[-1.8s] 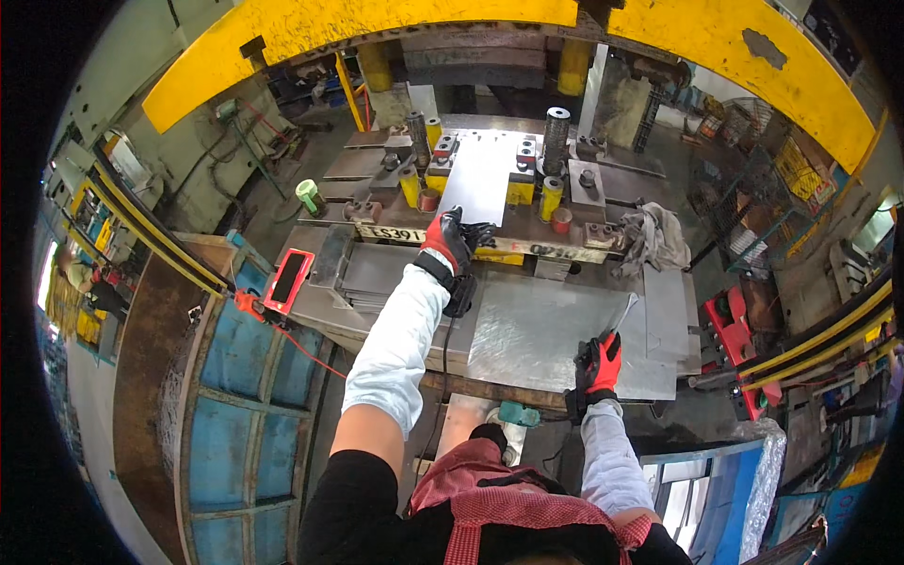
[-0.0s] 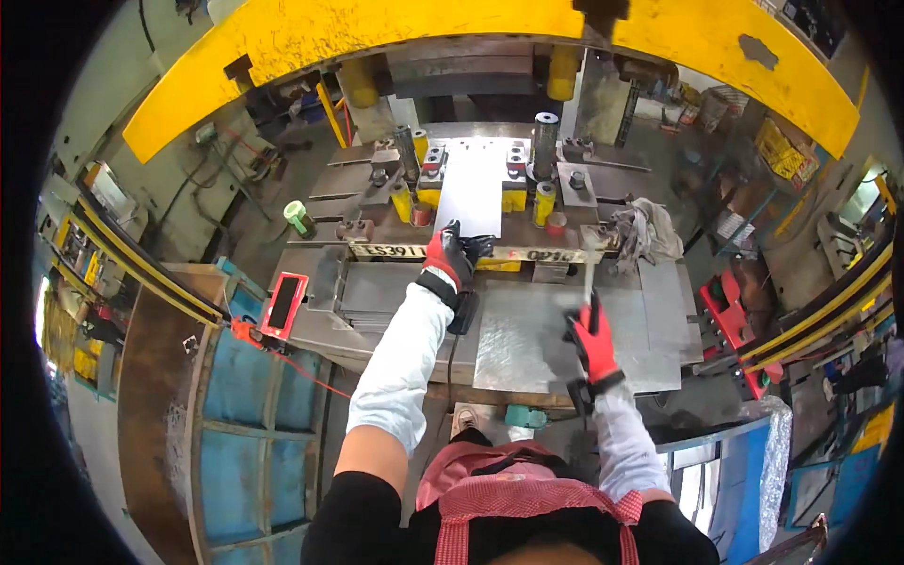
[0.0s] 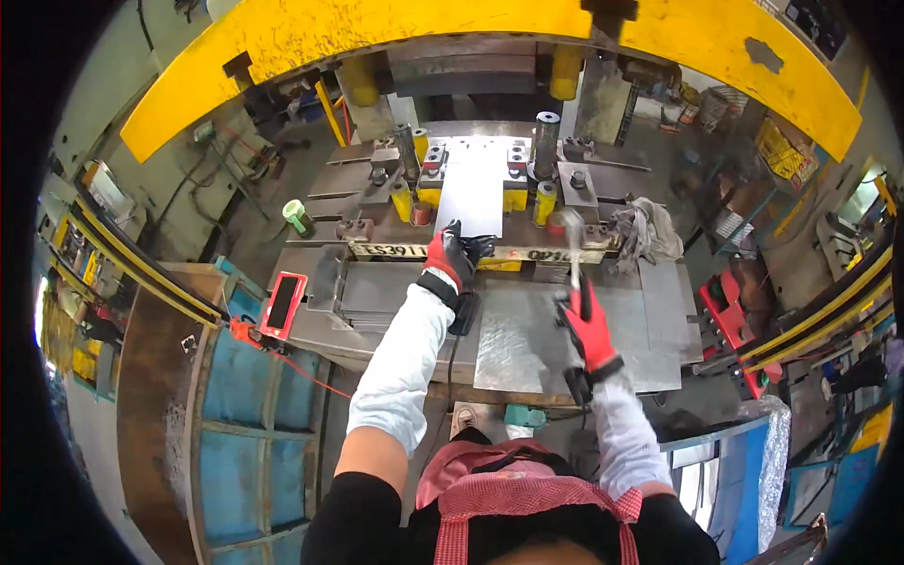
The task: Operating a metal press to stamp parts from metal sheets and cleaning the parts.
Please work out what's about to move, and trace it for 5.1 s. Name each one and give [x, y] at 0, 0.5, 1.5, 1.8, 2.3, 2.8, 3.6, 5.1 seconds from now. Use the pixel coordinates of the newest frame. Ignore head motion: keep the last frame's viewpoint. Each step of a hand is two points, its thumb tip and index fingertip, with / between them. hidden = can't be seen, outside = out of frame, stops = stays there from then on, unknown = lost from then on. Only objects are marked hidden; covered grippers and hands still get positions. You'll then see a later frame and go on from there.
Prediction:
metal pick-up wand: [575, 257] [538, 184] [609, 327] [607, 328] [612, 327] [613, 328] [613, 328] [537, 213]
rectangular metal sheet: [472, 188] [481, 197] [483, 174] [473, 172] stops
left hand: [458, 217]/[475, 213] [461, 225]/[482, 225] [465, 197]/[483, 195] [461, 192]/[483, 190] [426, 365]/[417, 340] [423, 365]/[420, 336] [424, 364]/[420, 338] [439, 355]/[430, 339]
right hand: [570, 309]/[586, 279] [530, 226]/[535, 204] [600, 356]/[596, 357] [605, 357]/[598, 357] [604, 356]/[600, 349] [604, 355]/[600, 354] [601, 357]/[601, 353] [543, 268]/[546, 239]

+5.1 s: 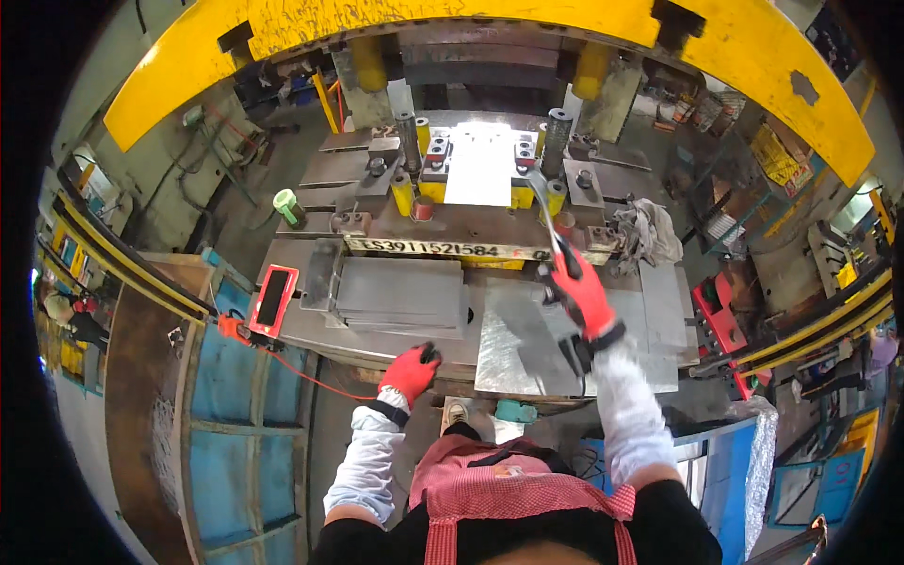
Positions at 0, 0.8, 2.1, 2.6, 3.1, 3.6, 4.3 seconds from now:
metal pick-up wand: [547, 215] [575, 319] [518, 186] [511, 181] [607, 316] [616, 323] [613, 321]
rectangular metal sheet: [480, 165] [473, 171] [486, 186] [485, 182] [488, 183] [483, 184] [480, 186]
left hand: [438, 356]/[428, 339] [471, 197]/[484, 193] [461, 222]/[485, 219] [471, 220]/[503, 221] [466, 218]/[495, 219] [459, 215]/[480, 217] [457, 216]/[483, 216]
right hand: [552, 271]/[554, 241] [585, 359]/[585, 338] [532, 217]/[524, 209] [521, 218]/[515, 209] [593, 355]/[608, 330] [596, 357]/[615, 334] [596, 355]/[615, 333]

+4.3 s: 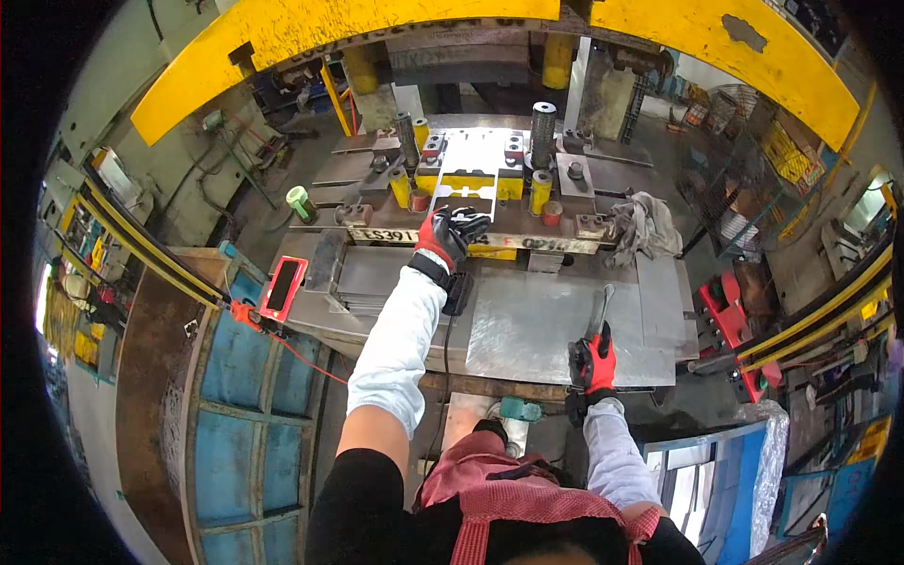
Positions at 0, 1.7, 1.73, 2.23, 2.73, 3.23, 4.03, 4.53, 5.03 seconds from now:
metal pick-up wand: [605, 311] [489, 155] [486, 151] [593, 291] [593, 308] [527, 309] [475, 278] [520, 272] [506, 243]
rectangular metal sheet: [468, 178] [464, 178] [461, 177] [420, 234] [287, 409] [142, 407] hidden hidden hidden
rectangular metal sheet: [379, 274] [379, 274] [379, 274] [379, 274] [379, 274] [379, 274] [390, 273] [472, 189] [466, 174]
small stamped metal part: hidden [469, 134] [467, 132] [559, 249] hidden hidden hidden hidden hidden
left hand: [447, 206]/[472, 207] [448, 210]/[474, 209] [449, 210]/[474, 209] [378, 295]/[385, 284] [270, 470]/[266, 458] [280, 375]/[291, 365] [397, 302]/[411, 294] [450, 199]/[463, 200] [449, 213]/[470, 209]
right hand: [587, 344]/[607, 323] [502, 191]/[503, 181] [494, 172]/[492, 172] [597, 335]/[600, 306] [599, 335]/[597, 338] [543, 354]/[541, 325] [498, 319]/[497, 294] [531, 327]/[527, 297] [521, 291]/[519, 264]

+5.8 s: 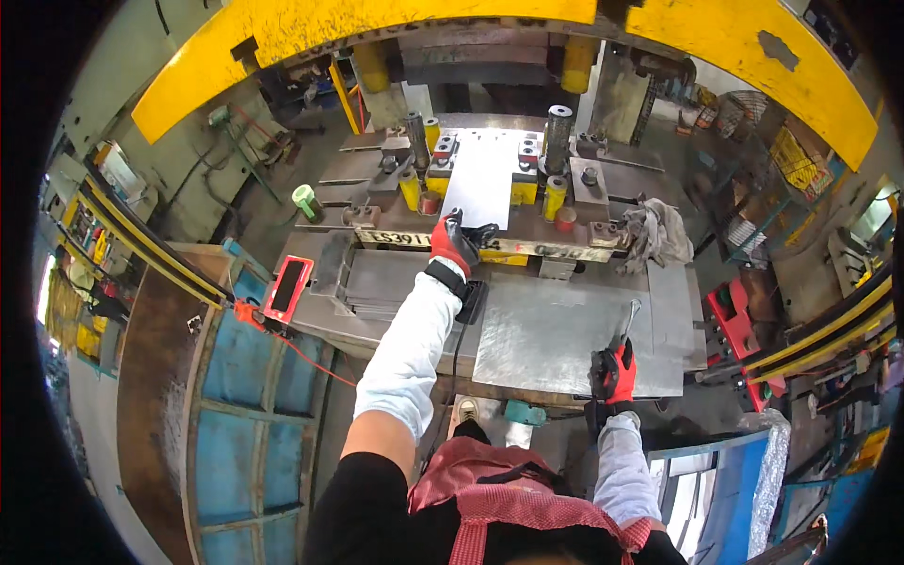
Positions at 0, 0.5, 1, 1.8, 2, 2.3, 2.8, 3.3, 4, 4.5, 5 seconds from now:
metal pick-up wand: [629, 323] [628, 322] [628, 321] [629, 320] [631, 323] [629, 322] [498, 158] [589, 319] [619, 334] stops
rectangular metal sheet: [479, 181] [479, 178] [478, 176] [480, 180] [481, 181] [483, 179] [480, 190] [478, 190] [483, 161] stops
left hand: [457, 207]/[472, 202] [455, 206]/[465, 196] [457, 206]/[466, 193] [470, 215]/[471, 207] [460, 205]/[468, 196] [458, 202]/[471, 197] [459, 214]/[476, 210] [457, 217]/[473, 210] [451, 194]/[471, 187] [427, 359]/[422, 332] [425, 355]/[421, 328]
right hand: [608, 354]/[614, 339] [607, 352]/[614, 340] [607, 352]/[613, 343] [609, 348]/[612, 344] [611, 350]/[615, 347] [610, 352]/[612, 349] [506, 182]/[501, 178] [603, 362]/[600, 341] [608, 363]/[606, 358] stops

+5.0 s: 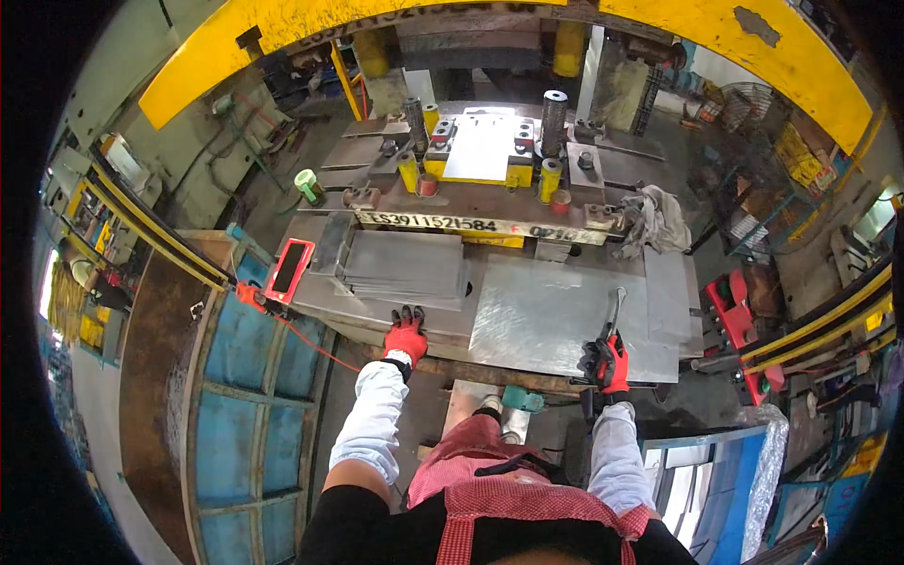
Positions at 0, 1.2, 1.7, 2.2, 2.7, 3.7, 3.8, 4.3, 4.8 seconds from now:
metal pick-up wand: [616, 312] [616, 312] [614, 312] [572, 261] [511, 133] [546, 276] [501, 283] [520, 182] [494, 160]
rectangular metal sheet: [480, 145] [480, 145] [480, 145] [480, 145] [480, 145] [435, 266] [450, 268] [487, 175] [465, 156]
left hand: [422, 336]/[419, 309] [420, 335]/[419, 309] [415, 335]/[414, 314] [426, 343]/[420, 317] [448, 249]/[458, 244] [410, 223]/[419, 214] [421, 225]/[430, 218] [433, 202]/[457, 211] [453, 205]/[480, 209]
right hand: [603, 340]/[603, 341] [602, 340]/[603, 343] [601, 339]/[603, 337] [563, 305]/[569, 281] [518, 167]/[513, 162] [559, 334]/[567, 284] [537, 340]/[537, 288] [533, 219]/[530, 203] [507, 183]/[505, 185]

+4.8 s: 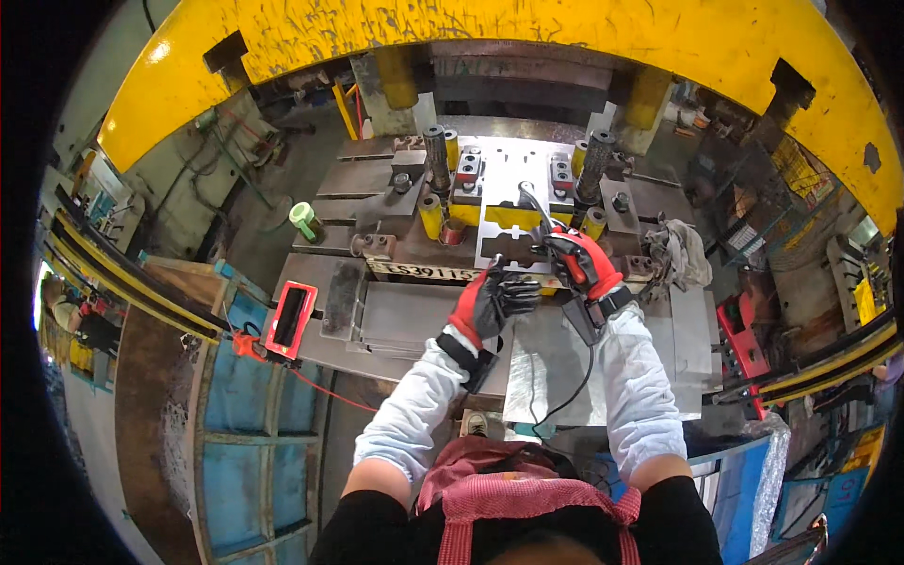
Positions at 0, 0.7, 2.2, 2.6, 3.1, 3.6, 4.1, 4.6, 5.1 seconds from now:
metal pick-up wand: [541, 210] [650, 342] [652, 351] [653, 350] [653, 352] [575, 251] [623, 304] [627, 333] [630, 355]
rectangular metal sheet: [513, 209] [524, 212] [525, 212] [526, 211] [527, 209] [512, 221] [519, 239] [438, 367] [150, 441]
small stamped metal part: hidden hidden hidden hidden hidden [512, 169] [590, 255] hidden hidden
left hand: [492, 261]/[523, 266] [498, 247]/[526, 250] [489, 244]/[507, 245] [487, 244]/[514, 245] [482, 240]/[509, 243] [492, 264]/[522, 268] [496, 298]/[511, 299] [408, 425]/[414, 414] [201, 451]/[209, 439]
right hand: [557, 240]/[553, 240] [635, 375]/[647, 357] [633, 378]/[636, 375] [632, 377]/[636, 376] [637, 379]/[638, 378] [584, 298]/[582, 275] [626, 340]/[620, 321] [627, 367]/[620, 353] [634, 373]/[629, 360]

